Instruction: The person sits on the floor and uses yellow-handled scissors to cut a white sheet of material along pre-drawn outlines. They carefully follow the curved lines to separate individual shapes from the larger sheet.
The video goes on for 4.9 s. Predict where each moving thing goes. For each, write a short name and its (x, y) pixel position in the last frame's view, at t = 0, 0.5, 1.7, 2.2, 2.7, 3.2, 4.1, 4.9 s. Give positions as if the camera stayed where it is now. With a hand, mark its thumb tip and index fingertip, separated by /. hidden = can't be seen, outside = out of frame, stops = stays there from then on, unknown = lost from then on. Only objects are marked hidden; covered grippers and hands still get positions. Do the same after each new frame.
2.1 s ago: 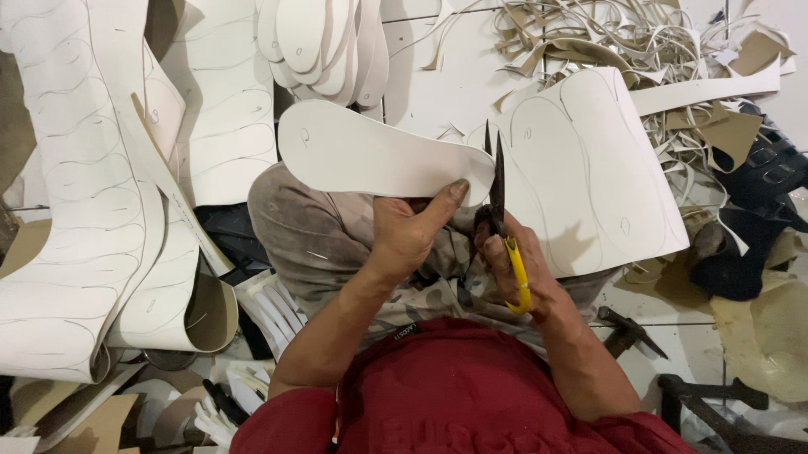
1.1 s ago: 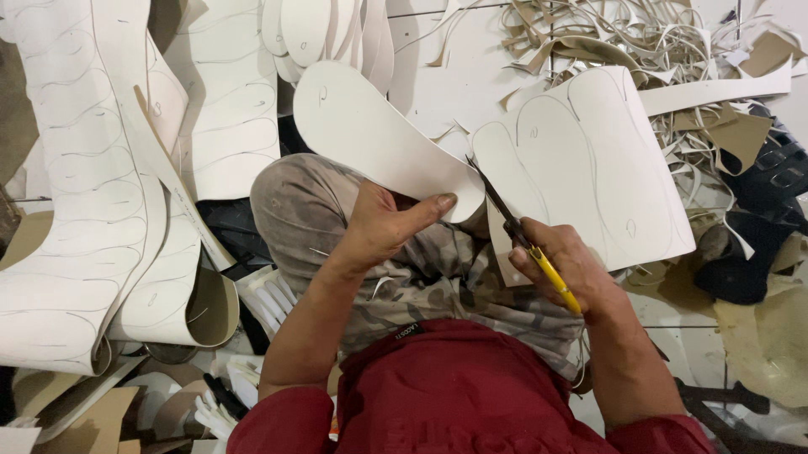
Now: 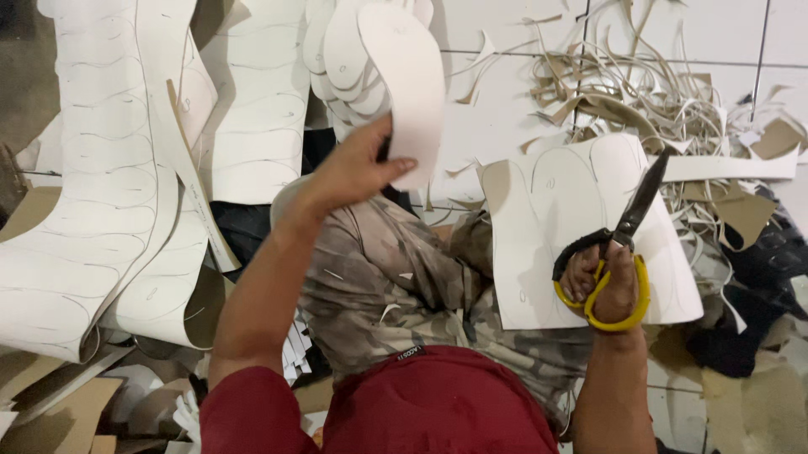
yellow-handled scissors: (619, 246) (642, 223) (656, 206) (666, 211) (670, 217) (618, 285) (571, 345) (571, 327)
white cut-out insole: (409, 91) (362, 32) stops
white sheet with drawn outlines: (587, 230) (587, 230) (587, 230) (587, 230) (587, 230) (593, 202) stops
left hand: (410, 173)/(415, 139) (348, 115)/(330, 91) (510, 139)/(519, 110) (559, 83)/(546, 75) (537, 232)/(514, 238) (548, 233)/(562, 199) (574, 239)/(585, 186) (564, 254)/(575, 201)
right hand: (623, 247)/(587, 269) (650, 225)/(608, 252) (654, 211)/(614, 231) (668, 207)/(626, 223) (674, 211)/(629, 224) (606, 295)/(573, 287) (566, 353)/(534, 352) (565, 334)/(531, 338)

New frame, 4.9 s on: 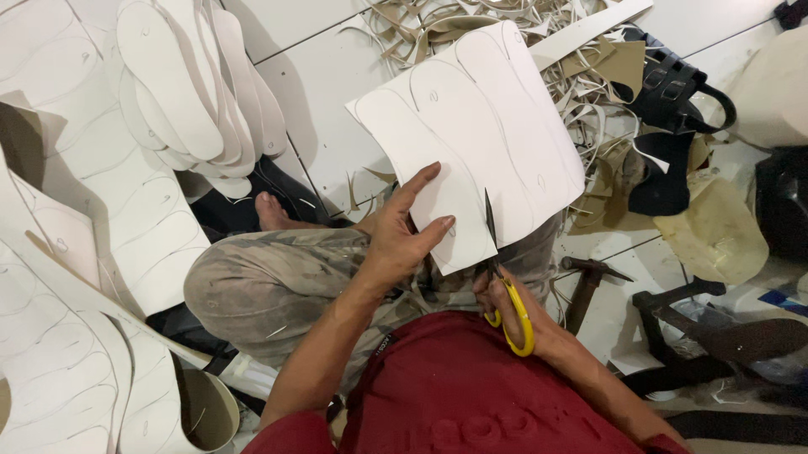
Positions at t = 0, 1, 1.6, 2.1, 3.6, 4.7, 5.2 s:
yellow-handled scissors: (499, 271) (478, 266) (476, 258) (463, 252) (407, 224) (423, 258) (415, 255)
white sheet with drawn outlines: (467, 141) (458, 159) (455, 164) (459, 168) (468, 167) stops
white cut-out insole: hidden hidden hidden hidden (354, 245) (271, 190) (278, 207)
left hand: (450, 221)/(434, 165) (409, 219)/(391, 162) (395, 214)/(378, 164) (387, 212)/(360, 157) (356, 241)/(347, 215) (334, 249)/(291, 196) (316, 244)/(271, 192)
right hand: (494, 283)/(472, 297) (479, 277)/(482, 306) (477, 267)/(483, 296) (455, 266)/(442, 267) (401, 230)/(393, 257) (420, 270)/(397, 265) (412, 267)/(408, 277)

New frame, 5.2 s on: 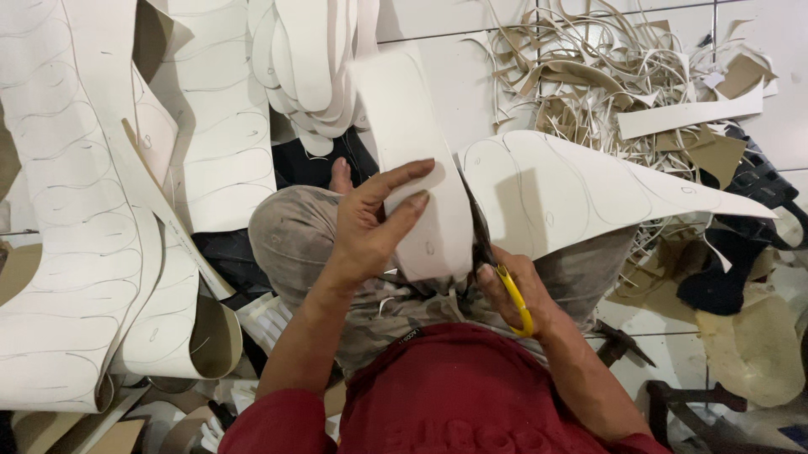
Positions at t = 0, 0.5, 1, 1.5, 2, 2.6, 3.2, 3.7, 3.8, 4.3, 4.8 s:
yellow-handled scissors: (491, 259) (492, 261) (495, 260) (498, 263) (504, 265) (505, 257) (502, 250) (496, 243) (497, 241) (504, 240) (511, 237)
white cut-out insole: (412, 166) (423, 170) (426, 174) (437, 197) (445, 204) (459, 232) (462, 239) (449, 222) (451, 217) (460, 234) (451, 239)
left hand: (430, 212)/(411, 151) (436, 216)/(417, 155) (439, 215)/(420, 154) (438, 207)/(422, 146) (444, 213)/(429, 152) (453, 216)/(447, 158) (458, 227)/(457, 168) (458, 221)/(454, 170) (458, 221)/(456, 175) (469, 232)/(469, 187) (463, 237)/(471, 187)
right hand: (485, 268)/(475, 277) (483, 269)/(462, 239) (486, 269)/(464, 263) (485, 277)/(466, 236) (485, 267)/(466, 263) (484, 283)/(468, 230) (477, 275)/(465, 235) (485, 254)/(474, 255) (486, 255)/(477, 246) (497, 250)/(470, 224) (505, 253)/(494, 263)

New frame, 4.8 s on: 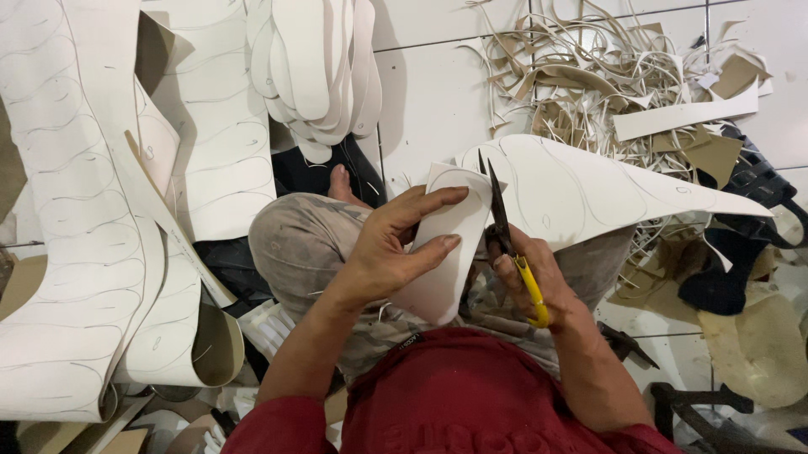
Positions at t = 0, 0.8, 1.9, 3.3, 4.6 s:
white cut-out insole: (446, 242) (425, 247) (431, 168) (407, 153) (397, 132)
left hand: (458, 240)/(464, 190) (433, 241)/(452, 199) (435, 189)/(423, 147) (470, 195)/(441, 150) (449, 202)/(430, 143)
right hand: (502, 255)/(492, 265) (516, 262)/(520, 269) (490, 251)/(477, 263) (490, 252)/(479, 267) (499, 264)/(496, 272)

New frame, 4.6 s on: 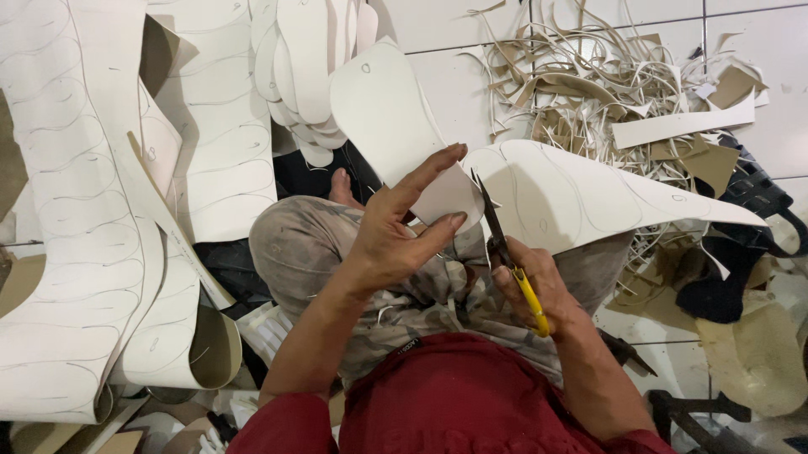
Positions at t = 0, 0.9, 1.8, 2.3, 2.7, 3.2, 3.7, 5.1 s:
yellow-handled scissors: (504, 250) (495, 256) (503, 257) (509, 270) (523, 292) (517, 307) (509, 263) (504, 246)
white cut-out insole: (401, 136) (407, 114) (431, 139) (430, 155) (452, 176) (458, 187) (464, 199) (448, 218)
left hand: (452, 206)/(434, 148) (440, 199)/(427, 138) (456, 206)/(451, 149) (458, 208)/(453, 150) (465, 213)/(463, 160) (469, 217)/(465, 159) (463, 210)/(472, 174) (462, 223)/(470, 184)
right hand: (499, 268)/(497, 276) (487, 276)/(485, 271) (489, 262)/(474, 259) (488, 268)/(475, 272) (496, 298)/(471, 235) (485, 274)/(466, 246) (499, 261)/(477, 261) (500, 254)/(489, 261)

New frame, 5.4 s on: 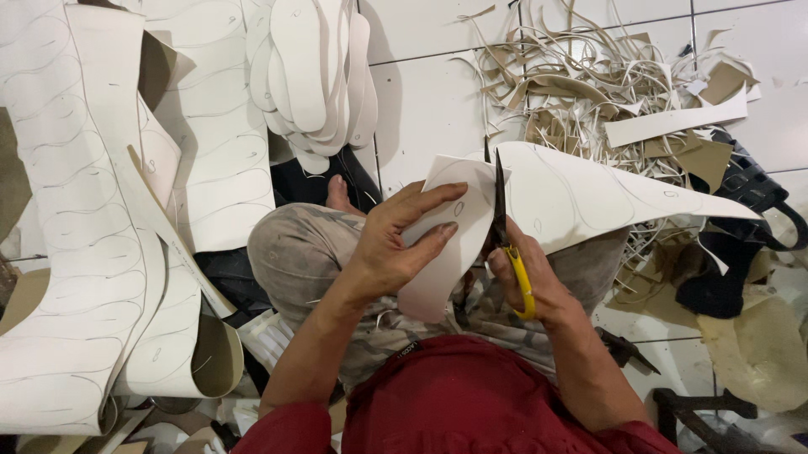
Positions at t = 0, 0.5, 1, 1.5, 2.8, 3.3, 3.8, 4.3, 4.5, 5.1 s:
yellow-handled scissors: (502, 235) (508, 237) (514, 243) (539, 230) (487, 243) (491, 246) (494, 244) (496, 247) (502, 239) (603, 208)
white cut-out insole: (444, 237) (432, 240) (416, 246) (346, 93) (366, 153) (359, 146) (367, 143) (373, 146) (383, 144) (294, 82)
left hand: (453, 227)/(462, 189) (442, 229)/(456, 190) (432, 217)/(433, 175) (307, 148)/(291, 134) (451, 196)/(426, 160) (428, 202)/(408, 163) (447, 217)/(434, 178) (441, 221)/(430, 183) (439, 228)/(431, 191) (317, 144)/(291, 101)
right hand: (495, 249)/(475, 237) (504, 252)/(497, 265) (514, 261)/(517, 270) (532, 237)/(520, 262) (474, 247)/(465, 238) (488, 259)/(483, 270) (493, 258)/(484, 258) (494, 258)/(491, 268) (499, 255)/(496, 263) (612, 211)/(579, 230)

